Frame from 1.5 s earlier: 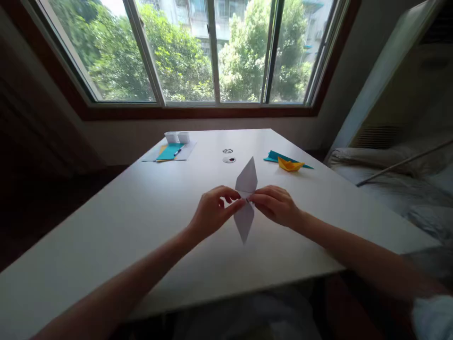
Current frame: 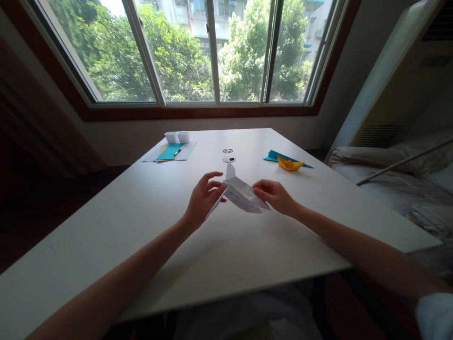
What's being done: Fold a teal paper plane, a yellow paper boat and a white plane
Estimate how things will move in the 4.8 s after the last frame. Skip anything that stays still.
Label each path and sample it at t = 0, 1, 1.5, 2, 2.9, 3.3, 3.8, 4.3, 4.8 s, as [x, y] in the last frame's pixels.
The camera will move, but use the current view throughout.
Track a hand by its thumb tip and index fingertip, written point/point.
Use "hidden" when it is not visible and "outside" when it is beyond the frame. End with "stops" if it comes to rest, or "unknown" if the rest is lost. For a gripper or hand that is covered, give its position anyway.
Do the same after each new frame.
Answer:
white origami paper: [239, 193] [222, 186] [219, 185] [223, 184] [234, 190] [232, 188] [237, 184] [238, 191] [240, 196]
left hand: [228, 188]/[225, 177] [218, 191]/[217, 181] [216, 190]/[213, 183] [219, 183]/[219, 181] [234, 191]/[230, 184] [235, 198]/[232, 184] [232, 189]/[219, 176] [234, 195]/[233, 188] [234, 192]/[234, 182]
right hand: [253, 190]/[251, 191] [259, 188]/[259, 182] [260, 194]/[258, 189] [259, 201]/[252, 198] [249, 199]/[240, 189] [252, 191]/[246, 186] [252, 183]/[251, 187] [251, 200]/[249, 198] [251, 201]/[252, 198]

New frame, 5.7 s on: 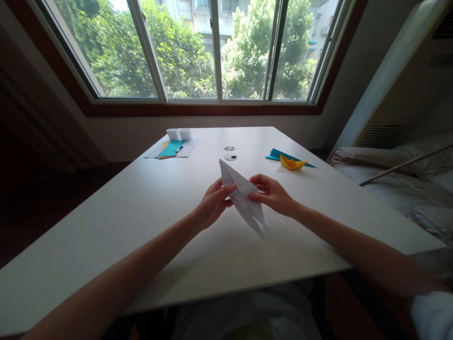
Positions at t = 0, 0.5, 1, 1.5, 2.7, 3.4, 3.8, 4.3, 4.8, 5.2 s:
white origami paper: [243, 195] [247, 193] [246, 195] [250, 197] [235, 184] [231, 182] [235, 187] [242, 196] [245, 193] [254, 204]
left hand: [237, 185]/[239, 182] [242, 193]/[244, 184] [237, 203]/[241, 194] [247, 204]/[247, 190] [234, 188]/[232, 182] [230, 187]/[227, 183] [236, 191]/[233, 188] [239, 192]/[236, 186] [236, 194]/[217, 171] [243, 209]/[249, 204]
right hand: [249, 197]/[248, 186] [253, 192]/[255, 187] [254, 192]/[255, 188] [258, 188]/[256, 189] [253, 192]/[254, 189] [257, 190]/[253, 191] [255, 192]/[250, 189] [254, 200]/[247, 192] [264, 189]/[259, 189] [261, 189]/[259, 189]

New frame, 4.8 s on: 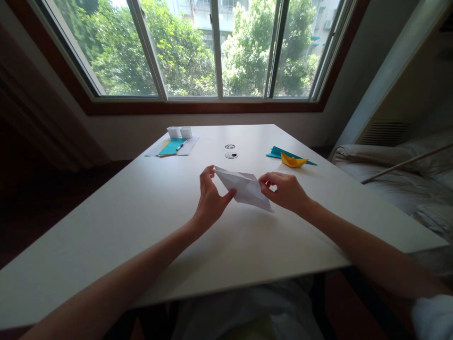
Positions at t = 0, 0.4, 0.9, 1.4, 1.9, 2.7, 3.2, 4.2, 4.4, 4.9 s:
white origami paper: [245, 189] [254, 199] [253, 198] [249, 190] [244, 177] [237, 190] [239, 199] [241, 197] [241, 198] [239, 194]
left hand: [236, 190]/[217, 167] [243, 205]/[249, 200] [244, 211]/[242, 209] [234, 206]/[237, 212] [217, 189]/[226, 190] [232, 203]/[236, 194] [235, 208]/[237, 204] [241, 208]/[244, 203] [241, 207]/[243, 201] [237, 207]/[240, 199]
right hand: [264, 185]/[259, 185] [261, 185]/[259, 185] [260, 184]/[257, 184] [262, 178]/[261, 177] [266, 176]/[266, 179] [257, 190]/[252, 183] [259, 192]/[256, 190] [253, 205]/[252, 196] [256, 203]/[254, 197] [257, 199]/[254, 193]

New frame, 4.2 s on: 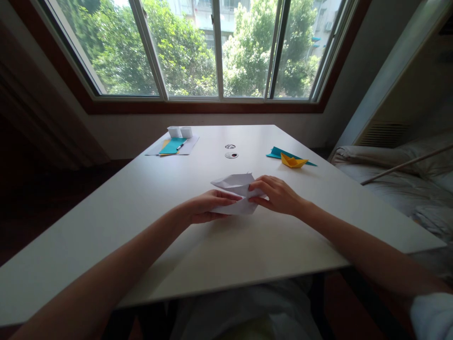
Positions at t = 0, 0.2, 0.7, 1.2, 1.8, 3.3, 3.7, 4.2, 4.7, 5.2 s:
white origami paper: [239, 193] [239, 193] [237, 190] [237, 191] [237, 187] [246, 187] [256, 189] [250, 193] [251, 193] [243, 189]
left hand: [239, 203]/[242, 199] [239, 202]/[242, 196] [235, 202]/[239, 195] [236, 205]/[242, 196] [238, 197]/[239, 193] [244, 204]/[245, 200] [230, 190]/[233, 180] [243, 200]/[242, 182] [234, 191]/[238, 184] [227, 187]/[221, 200]
right hand: [251, 200]/[250, 192] [254, 199]/[252, 193] [255, 194]/[253, 189] [250, 200]/[252, 190] [255, 187]/[252, 186] [262, 180]/[257, 177] [272, 174]/[268, 172] [268, 175]/[264, 173] [269, 173]/[265, 167] [264, 183]/[262, 171]

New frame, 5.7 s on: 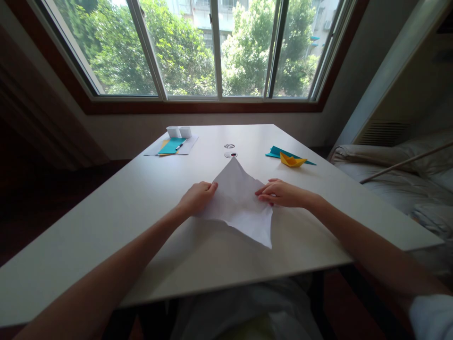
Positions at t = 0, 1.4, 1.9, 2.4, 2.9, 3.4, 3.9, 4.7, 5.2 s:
white origami paper: [237, 200] [196, 185] [186, 182] [175, 179] [161, 175] stops
yellow paper boat: [292, 161] [282, 158] [279, 157] [259, 164] [245, 177] [234, 171] [236, 173] [241, 182] [246, 192]
left hand: [218, 184]/[213, 199] [187, 205]/[188, 179] unknown
right hand: [259, 199]/[267, 205] [285, 152]/[284, 148] [285, 157]/[284, 158] [259, 164]/[260, 167] [243, 186]/[249, 188] [250, 177]/[257, 178] [249, 179]/[251, 175] [245, 186]/[245, 186] [244, 188]/[243, 191]

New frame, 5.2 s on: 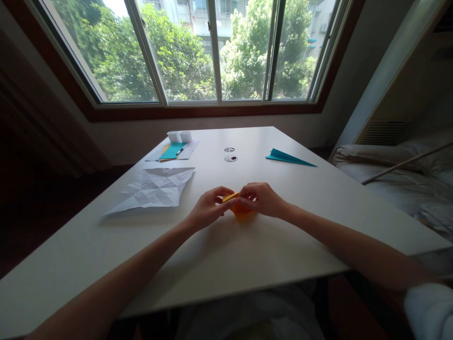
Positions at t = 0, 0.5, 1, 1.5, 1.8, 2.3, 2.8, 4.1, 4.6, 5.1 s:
yellow paper boat: [240, 208] [239, 210] [239, 207] [229, 196] [231, 199] [236, 201] [232, 196] [232, 195] [233, 198] [239, 208]
left hand: [237, 200]/[236, 197] [238, 202]/[236, 207] [236, 209]/[238, 204] [229, 189]/[228, 190] [231, 192]/[231, 192] [231, 198]/[232, 191] [228, 195]/[228, 191] [223, 199]/[237, 194] [221, 198]/[229, 196] [227, 200]/[230, 206]
right hand: [239, 200]/[239, 202] [245, 190]/[244, 192] [249, 179]/[247, 181] [238, 195]/[246, 172] [239, 200]/[239, 190] [239, 201]/[239, 197] [241, 199]/[238, 193] [246, 193]/[239, 196] [241, 202]/[244, 200] [240, 200]/[244, 201]

